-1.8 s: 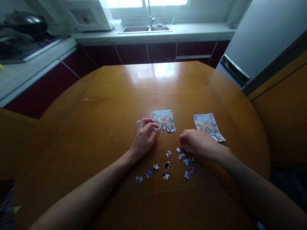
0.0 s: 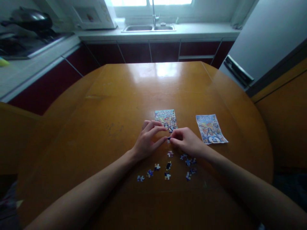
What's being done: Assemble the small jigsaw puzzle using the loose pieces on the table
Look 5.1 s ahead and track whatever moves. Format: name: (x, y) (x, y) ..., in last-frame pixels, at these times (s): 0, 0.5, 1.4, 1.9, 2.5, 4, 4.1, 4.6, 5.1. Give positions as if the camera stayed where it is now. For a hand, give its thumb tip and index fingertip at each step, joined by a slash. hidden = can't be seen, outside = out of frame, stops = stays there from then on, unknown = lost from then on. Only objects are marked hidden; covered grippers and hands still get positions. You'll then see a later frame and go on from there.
blue and white jigsaw piece: (169, 139) (168, 138) (163, 131) (164, 131) (167, 131) (171, 140) (171, 141) stops
dark blue and white jigsaw piece: (188, 151) (188, 151) (188, 151) (188, 151) (188, 151) (188, 151) (188, 151) (188, 152) (180, 142)
left hand: (167, 139)/(168, 133) (168, 141)/(167, 140) (164, 133)/(164, 130) (165, 133)/(166, 129) (166, 132)/(168, 130) (169, 140)/(169, 141) (170, 142)/(169, 143) (168, 137)/(168, 141) (168, 140)/(170, 137)
right hand: (171, 140)/(171, 143) (170, 142)/(169, 140) (177, 127)/(175, 127) (177, 126)/(175, 127) (177, 126)/(175, 127) (179, 126)/(176, 126) (180, 127)/(177, 129) (194, 150)/(191, 152) (186, 143)/(185, 145)

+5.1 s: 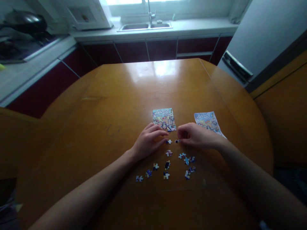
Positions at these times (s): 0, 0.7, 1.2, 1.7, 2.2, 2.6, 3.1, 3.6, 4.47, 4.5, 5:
dark blue and white jigsaw piece: (178, 141) (168, 134) (162, 129) (165, 130) (166, 131) (164, 131) (165, 130) (165, 130) (173, 142) (174, 143) (175, 148)
left hand: (166, 139)/(168, 136) (167, 138)/(167, 134) (163, 132)/(164, 130) (164, 133)/(166, 130) (164, 133)/(168, 131) (163, 132)/(165, 129) (164, 132)/(164, 130) (164, 131)/(165, 131) (170, 142)/(170, 143) (171, 143)/(171, 144) (174, 150)/(176, 149)
right hand: (184, 142)/(183, 144) (171, 134)/(170, 133) (175, 126)/(172, 127) (176, 125)/(174, 125) (176, 125)/(174, 126) (176, 125)/(174, 126) (175, 125)/(173, 127) (175, 126)/(172, 127) (178, 123)/(174, 124) (178, 124)/(175, 126) (184, 152)/(182, 154)

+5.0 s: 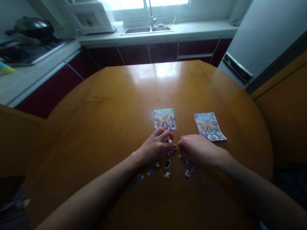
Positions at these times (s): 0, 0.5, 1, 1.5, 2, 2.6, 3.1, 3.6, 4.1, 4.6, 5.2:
light blue patterned jigsaw piece: (181, 155) (171, 137) (170, 134) (169, 130) (164, 129) (167, 130) stops
left hand: (174, 149)/(177, 148) (169, 136)/(171, 135) (170, 138)/(169, 133) (169, 136)/(169, 130) (164, 130)/(164, 130) (165, 131)/(168, 130) (164, 132)/(169, 130) (158, 129)/(165, 129) (159, 131)/(166, 131) (157, 130)/(165, 130) (153, 132)/(164, 128)
right hand: (184, 151)/(182, 153) (178, 144)/(174, 144) (170, 133)/(172, 131) (171, 133)/(172, 130) (178, 120)/(177, 120) (179, 122)/(177, 122) (177, 127)/(171, 128) (175, 129)/(170, 133) (174, 129)/(168, 130) (172, 130)/(166, 131) (179, 120)/(175, 120)

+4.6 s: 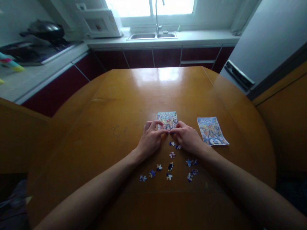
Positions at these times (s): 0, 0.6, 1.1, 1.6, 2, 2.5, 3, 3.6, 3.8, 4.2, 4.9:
blue and purple jigsaw piece: (194, 162) (194, 162) (194, 162) (194, 162) (194, 162) (194, 162) (194, 162) (194, 162) (194, 162) (194, 162) (188, 153)
left hand: (160, 132)/(168, 133) (156, 134)/(167, 130) (155, 133)/(165, 129) (157, 133)/(164, 133) (161, 133)/(169, 133) (154, 131)/(162, 127) (154, 131)/(162, 127) (155, 131)/(162, 127) stops
right hand: (175, 133)/(169, 134) (183, 123)/(178, 123) (185, 124)/(181, 123) (186, 129)/(182, 132) (185, 129)/(182, 132) (185, 129)/(182, 132) (185, 129)/(182, 132) (185, 135)/(181, 135) (191, 145)/(189, 147) (201, 157)/(197, 159) (193, 153)/(190, 154)

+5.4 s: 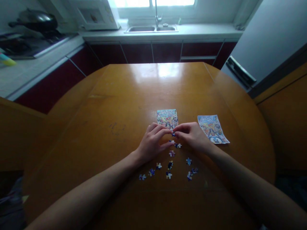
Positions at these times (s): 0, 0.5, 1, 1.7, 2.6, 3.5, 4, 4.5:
blue and purple jigsaw piece: (173, 134) (171, 133) (172, 133) (171, 133) (171, 133) (164, 133) stops
left hand: (174, 144)/(172, 134) (170, 137)/(170, 132) (170, 137)/(171, 131) (170, 137)/(170, 131) (170, 138)/(170, 124) (166, 136)/(162, 133) (165, 136)/(164, 134) (164, 135)/(166, 133)

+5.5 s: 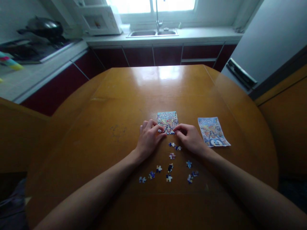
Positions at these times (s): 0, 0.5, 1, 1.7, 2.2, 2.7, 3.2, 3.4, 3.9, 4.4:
left hand: (165, 134)/(163, 131) (165, 134)/(164, 133) (161, 131)/(164, 130) (158, 134)/(162, 133) (157, 135)/(163, 133) (157, 134)/(164, 131) (158, 132)/(164, 130) (156, 131)/(162, 130) (155, 128)/(161, 128) (155, 129)/(160, 130)
right hand: (176, 132)/(173, 133) (177, 131)/(173, 133) (177, 131)/(174, 133) (184, 124)/(181, 121) (183, 124)/(180, 122) (183, 125)/(180, 123) (181, 128)/(177, 128) (180, 131)/(177, 132) (181, 132)/(179, 135) (181, 132)/(180, 136)

